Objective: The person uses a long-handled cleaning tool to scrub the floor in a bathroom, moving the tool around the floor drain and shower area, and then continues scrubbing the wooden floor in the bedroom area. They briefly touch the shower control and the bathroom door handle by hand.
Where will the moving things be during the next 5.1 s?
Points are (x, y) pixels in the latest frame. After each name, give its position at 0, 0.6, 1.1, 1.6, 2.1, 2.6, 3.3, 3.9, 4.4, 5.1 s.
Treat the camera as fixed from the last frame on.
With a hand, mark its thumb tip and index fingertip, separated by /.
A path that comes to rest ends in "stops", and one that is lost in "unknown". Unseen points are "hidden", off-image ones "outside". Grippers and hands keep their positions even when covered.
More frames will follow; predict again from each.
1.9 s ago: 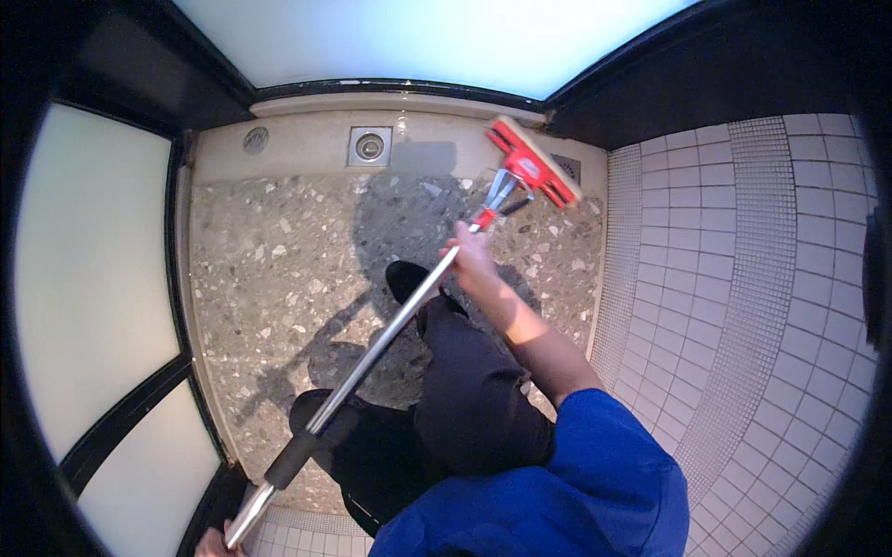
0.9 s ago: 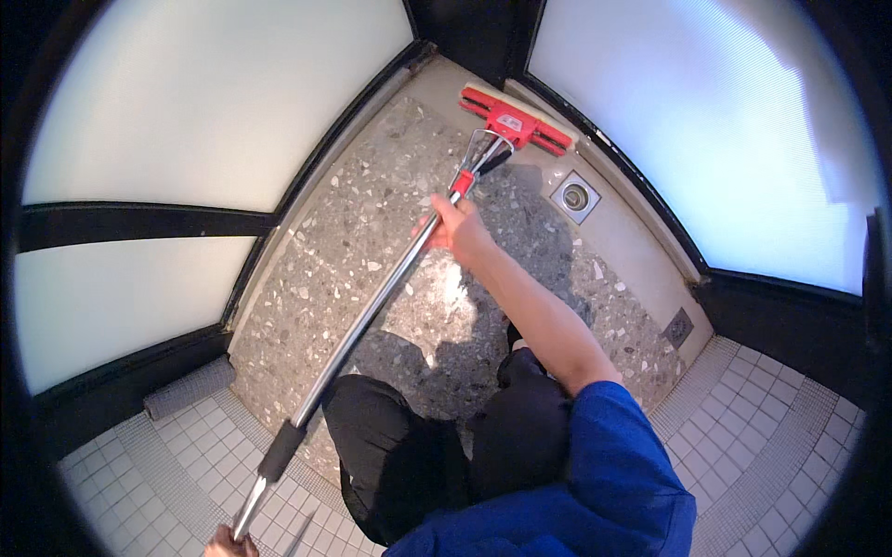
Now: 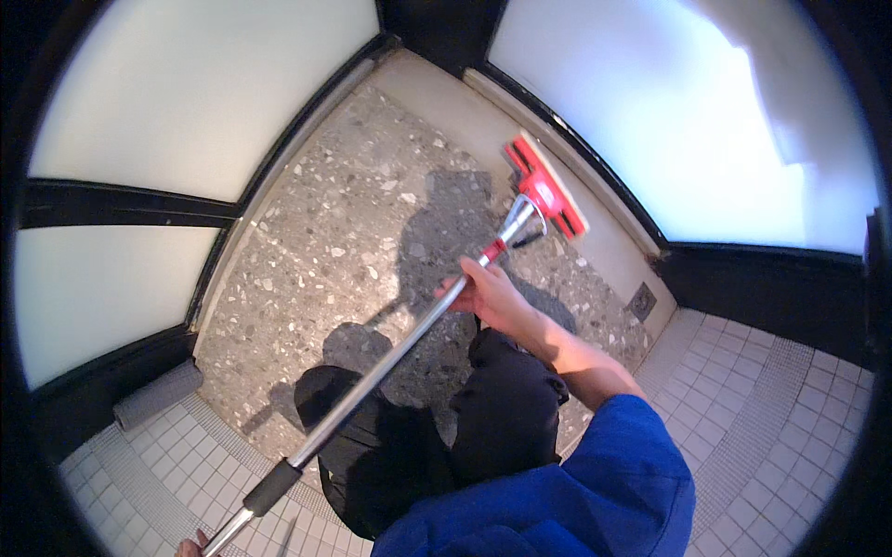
red sponge mop with metal pole: (397, 354) (352, 320) (379, 309) (342, 333) (339, 320) (442, 332) (510, 354) (373, 329) (294, 288) (229, 502)
left hand: (202, 535)/outside (198, 536)/(200, 554) (205, 524)/(205, 542) (231, 540)/outside (243, 536)/(244, 552) (192, 459)/(182, 473) (242, 364)/(223, 375) (165, 503)/(166, 526) (240, 525)/(226, 538) unknown
right hand: (462, 258)/(454, 270) (396, 239)/(397, 249) (437, 227)/(430, 244) (406, 207)/(405, 225) (397, 189)/(397, 200) (518, 268)/(506, 282) (605, 318)/(593, 322) (466, 227)/(456, 244) (348, 162)/(350, 180) (283, 370)/(274, 340)

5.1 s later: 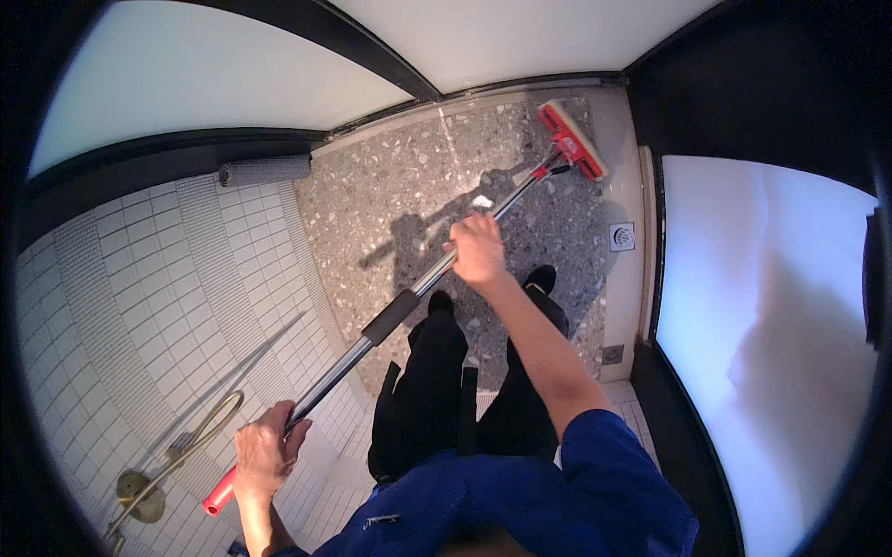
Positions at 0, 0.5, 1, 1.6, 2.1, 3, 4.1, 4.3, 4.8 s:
red sponge mop with metal pole: (404, 306) (289, 376) (211, 285) (368, 442) (348, 312) (750, 463) (755, 502) (743, 530) (714, 537)
left hand: (302, 427)/(285, 413) (186, 528)/(164, 493) unknown
right hand: (448, 251)/(454, 234) (378, 301)/(394, 302) (330, 238)/(347, 246) (459, 393)/(486, 386) (437, 290)/(462, 289) (664, 307)/(678, 313) (710, 369)/(719, 374) (705, 397)/(717, 401) (696, 437)/(703, 438)

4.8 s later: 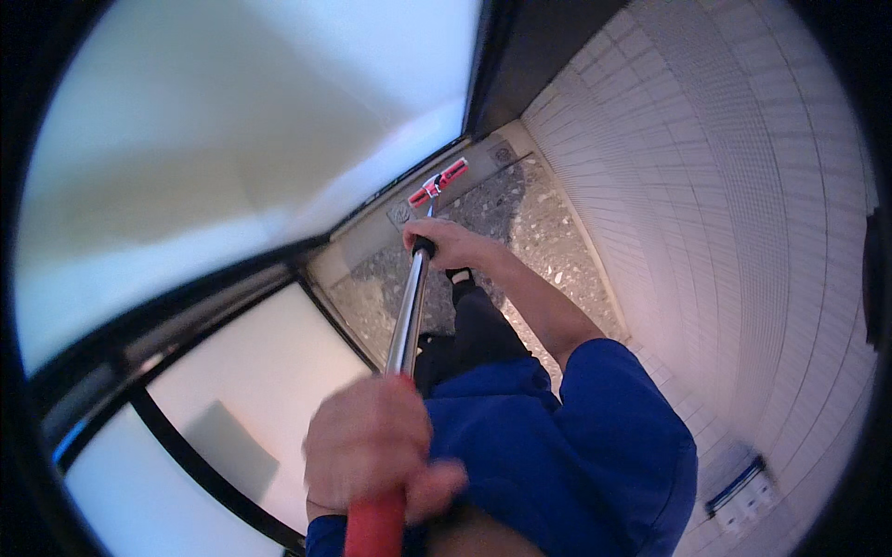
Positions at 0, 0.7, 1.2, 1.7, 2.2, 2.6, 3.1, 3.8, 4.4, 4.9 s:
red sponge mop with metal pole: (407, 327) (506, 343) (503, 366) (570, 385) (629, 286) (635, 260) (562, 371) (391, 462) (348, 512) (357, 472)
left hand: (451, 460)/(411, 465) outside/(546, 541) (512, 473)/(498, 474) (589, 522)/(557, 502) (715, 322)/(689, 328) (753, 361)/(728, 353) (617, 510)/(593, 512) outside/(340, 550) outside (363, 545)/(368, 546)
right hand: (413, 261)/(411, 246) (479, 266)/(487, 261) (515, 293)/(523, 286) (558, 325)/(568, 314) (604, 274)/(611, 270) (590, 222)/(596, 220) (534, 284)/(542, 281) (397, 433)/(398, 430) (350, 438)/(347, 432) (353, 406)/(350, 401)

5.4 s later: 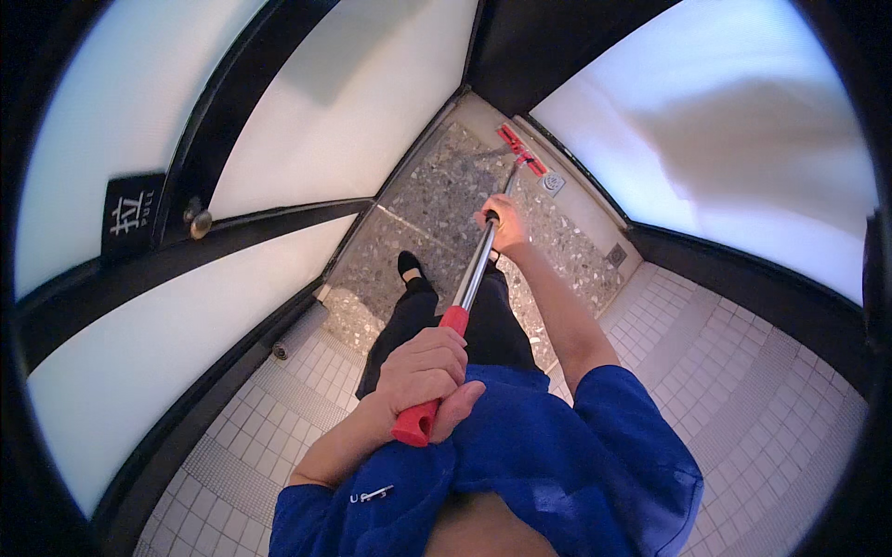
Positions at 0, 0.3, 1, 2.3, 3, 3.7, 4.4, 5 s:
red sponge mop with metal pole: (472, 276) (435, 294) (546, 311) (642, 388) (560, 366) (470, 113) (401, 0) outside
black-framed frosted glass shower door: (265, 91) (265, 91) (289, 58) (553, 113) outside stops
left hand: (477, 378)/(453, 395) (424, 420)/(394, 435) (202, 245)/(237, 219) (560, 370)/(564, 330) (585, 483)/(572, 448) (457, 6)/outside outside unknown
right hand: (477, 215)/(487, 212) (452, 230)/(461, 225) (474, 279)/(479, 276) (602, 363)/(601, 366) (543, 324)/(545, 328) (485, 155)/(492, 164) (448, 61)/(454, 65) (347, 17)/(354, 12)

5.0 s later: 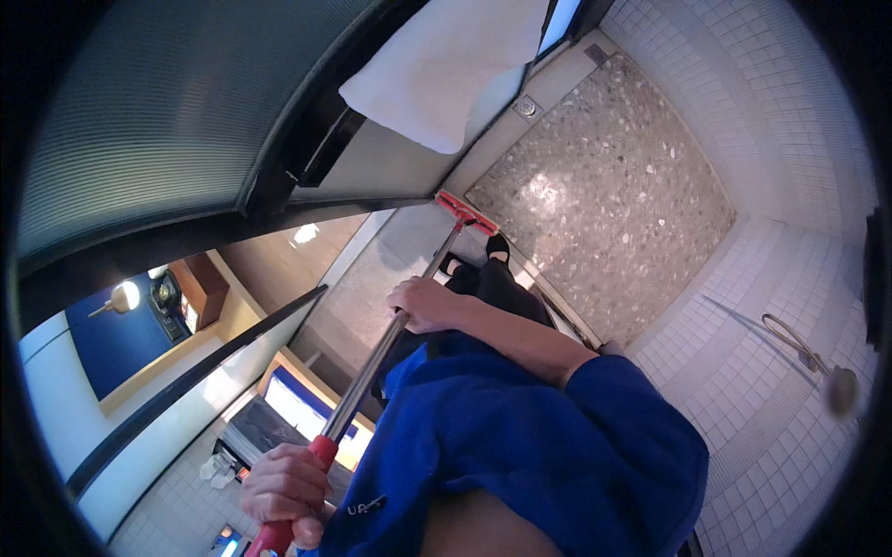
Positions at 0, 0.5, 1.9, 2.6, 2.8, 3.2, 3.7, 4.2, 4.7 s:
red sponge mop with metal pole: (374, 362) (445, 303) (345, 268) (285, 242) (287, 253) (278, 292) (258, 312) (283, 345) (262, 373)
left hand: (330, 524)/(313, 508) (395, 382)/(375, 383) (221, 245)/(218, 267) (140, 252)/(143, 276) (125, 283)/(135, 304) (123, 329)/(127, 320) (159, 388)/(155, 372) (189, 438)/(184, 425) (196, 474)/(189, 463)
right hand: (405, 318)/(401, 312) (480, 258)/(487, 253) (382, 272)/(384, 273) (318, 241)/(323, 237) (320, 246)/(324, 241) (330, 277)/(335, 273) (311, 283)/(313, 276) (330, 307)/(335, 300) (305, 322)/(304, 320)

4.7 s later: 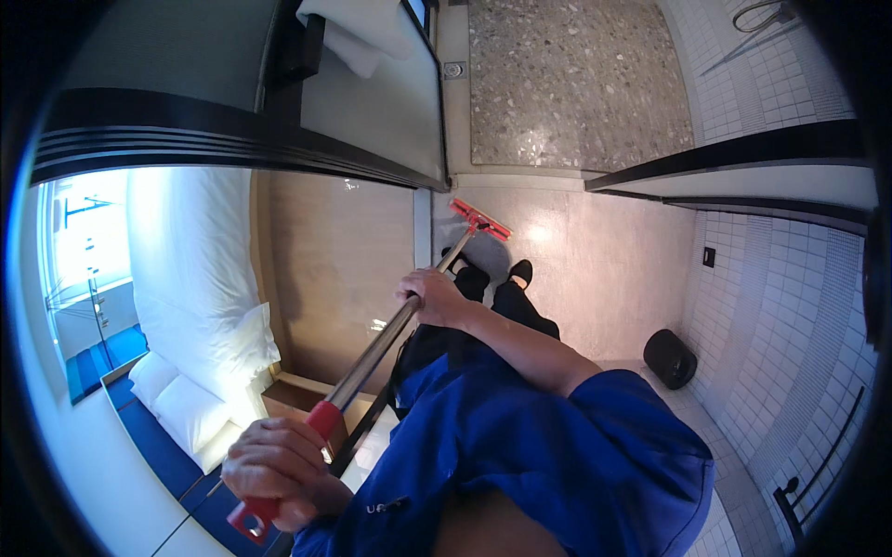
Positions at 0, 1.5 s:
red sponge mop with metal pole: (382, 343) (339, 273)
left hand: (328, 509)/(310, 495) (196, 482)/(202, 472)
right hand: (408, 302)/(406, 299) (372, 236)/(379, 237)

